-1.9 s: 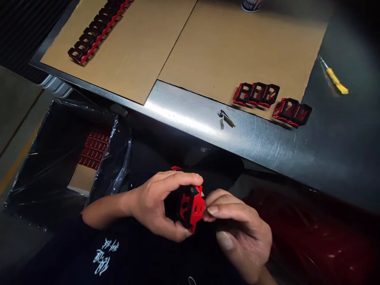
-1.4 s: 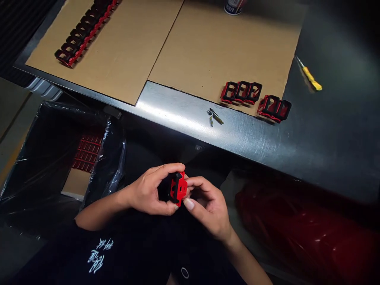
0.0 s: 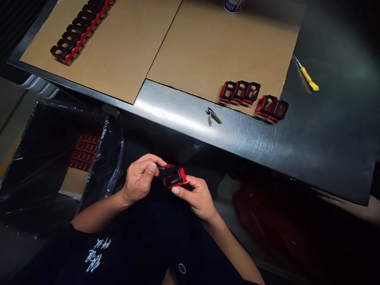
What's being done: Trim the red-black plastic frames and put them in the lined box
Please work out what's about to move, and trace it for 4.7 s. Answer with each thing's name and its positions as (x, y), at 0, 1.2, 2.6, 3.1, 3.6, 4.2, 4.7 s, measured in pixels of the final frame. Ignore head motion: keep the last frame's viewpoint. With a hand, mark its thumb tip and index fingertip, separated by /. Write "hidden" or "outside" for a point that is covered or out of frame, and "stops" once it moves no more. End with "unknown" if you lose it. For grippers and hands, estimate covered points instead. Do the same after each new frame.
red-black plastic frame: (174, 177) (177, 181) (178, 188) (179, 186) (178, 185) (177, 189) (174, 182)
left hand: (158, 165)/(161, 174) (173, 195)/(182, 162) (172, 193)/(182, 172) (173, 191)/(183, 173) (172, 191)/(183, 173) (172, 192)/(185, 173) (173, 199)/(177, 164)
right hand: (170, 187)/(170, 185) (183, 179)/(177, 175) (186, 179)/(182, 180) (174, 188)/(177, 190) (173, 188)/(177, 189) (181, 178)/(179, 190) (182, 176)/(181, 179)

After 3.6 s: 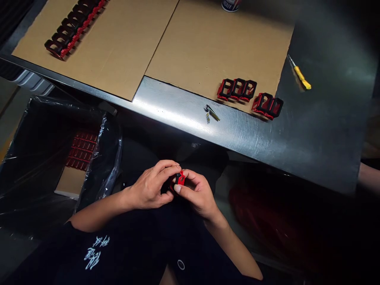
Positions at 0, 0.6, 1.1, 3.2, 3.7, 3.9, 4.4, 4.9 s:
red-black plastic frame: (178, 181) (177, 185) (173, 178) hidden hidden (170, 172) (166, 190) (169, 192)
metal nail clipper: (211, 112) (211, 112) (211, 112) hidden hidden hidden (177, 201) (182, 201)
left hand: (171, 187)/(182, 169) (172, 189)/(184, 168) (172, 195)/(177, 160) unknown
right hand: (173, 184)/(176, 185) (180, 174)/(178, 186) (182, 173)/(180, 175) unknown

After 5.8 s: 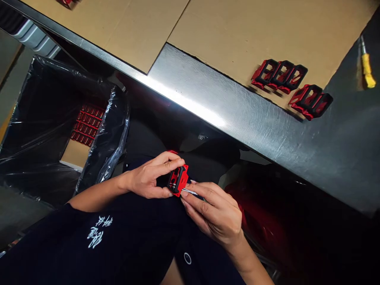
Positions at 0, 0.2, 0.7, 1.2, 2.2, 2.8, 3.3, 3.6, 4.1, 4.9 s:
red-black plastic frame: (178, 180) (178, 180) (170, 176) (165, 172) (163, 174) (173, 179) (173, 181) (174, 183) stops
metal nail clipper: (191, 192) (191, 193) (188, 183) (190, 182) (236, 99) stops
left hand: (173, 193)/(187, 160) (173, 195)/(188, 161) (172, 188)/(177, 162) (169, 190)/(164, 159) (169, 186)/(161, 159) (175, 183)/(177, 174) (174, 182)/(180, 172) (175, 186)/(183, 173) (174, 186)/(183, 172) (174, 190)/(183, 172)
right hand: (186, 198)/(180, 195) (185, 200)/(180, 197) (192, 192)/(188, 192) (188, 192)/(189, 193) (215, 128)/(216, 129) (179, 173)/(175, 176) (179, 177)/(170, 177) (177, 176)/(173, 181) (177, 178)/(171, 183) (180, 183)/(175, 191)

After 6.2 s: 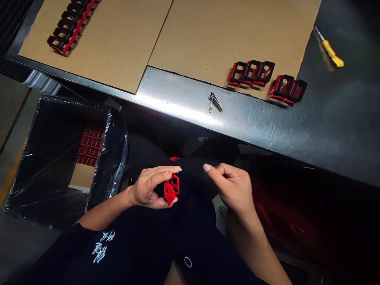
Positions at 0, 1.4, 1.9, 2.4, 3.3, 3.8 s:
red-black plastic frame: (171, 189) (189, 193) (180, 173) (180, 172) (179, 169) (181, 162)
right hand: (203, 167)/(211, 181) (197, 217)/(184, 204) (185, 183)/(178, 179) (187, 180)/(178, 176) (185, 178)/(177, 174) (185, 171)/(186, 163)

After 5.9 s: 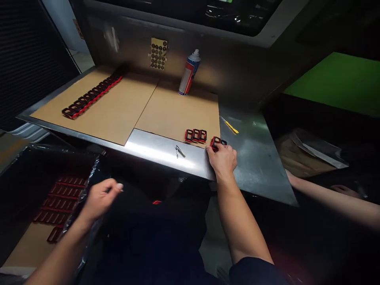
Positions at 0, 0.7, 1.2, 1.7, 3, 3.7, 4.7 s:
bunch of red-black plastic frames: (218, 143) (157, 197) (162, 204) (167, 206) (159, 210) (158, 204) (159, 210)
left hand: (121, 183)/(117, 192) (161, 194)/(163, 193) (164, 200)/(166, 199) (161, 206)/(159, 204) (159, 223)/(164, 202) (155, 220)/(160, 189) (163, 224)/(162, 194)
right hand: (210, 147)/(214, 145) (158, 215)/(166, 188) (157, 221)/(165, 190) (157, 218)/(166, 190) (170, 216)/(164, 213) (163, 218)/(161, 214) (162, 224)/(162, 221)

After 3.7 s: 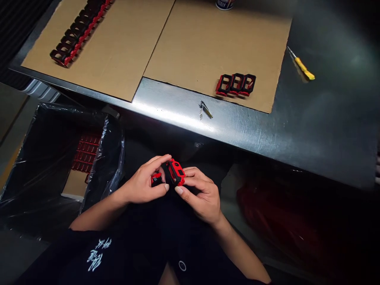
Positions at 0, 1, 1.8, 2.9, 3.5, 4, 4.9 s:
bunch of red-black plastic frames: (170, 173) (172, 181) (176, 188) (175, 188) (174, 190) (175, 190) (177, 191)
left hand: (168, 186)/(174, 156) (176, 191)/(176, 163) (175, 200)/(183, 171) (175, 198)/(180, 171) (175, 201)/(180, 174) stops
right hand: (176, 187)/(174, 183) (175, 192)/(176, 189) (187, 166)/(194, 172) (176, 190)/(177, 190) (175, 191)/(176, 193) (175, 190)/(176, 193) (184, 174)/(180, 195)

